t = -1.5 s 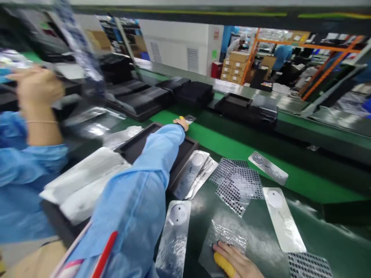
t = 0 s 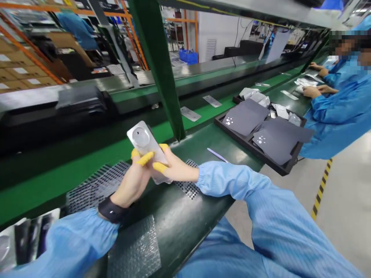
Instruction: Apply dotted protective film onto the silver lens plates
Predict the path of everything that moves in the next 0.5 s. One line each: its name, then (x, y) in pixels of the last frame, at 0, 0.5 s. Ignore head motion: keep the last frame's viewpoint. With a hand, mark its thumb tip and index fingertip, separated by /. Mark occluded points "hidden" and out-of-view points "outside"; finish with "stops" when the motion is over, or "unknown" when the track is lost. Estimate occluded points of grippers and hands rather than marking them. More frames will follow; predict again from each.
silver lens plate: (147, 148) (206, 145)
silver lens plate: (152, 154) (208, 147)
left hand: (155, 152)/(149, 147) (206, 144)/(205, 137)
right hand: (151, 165)/(151, 147) (211, 160)/(214, 133)

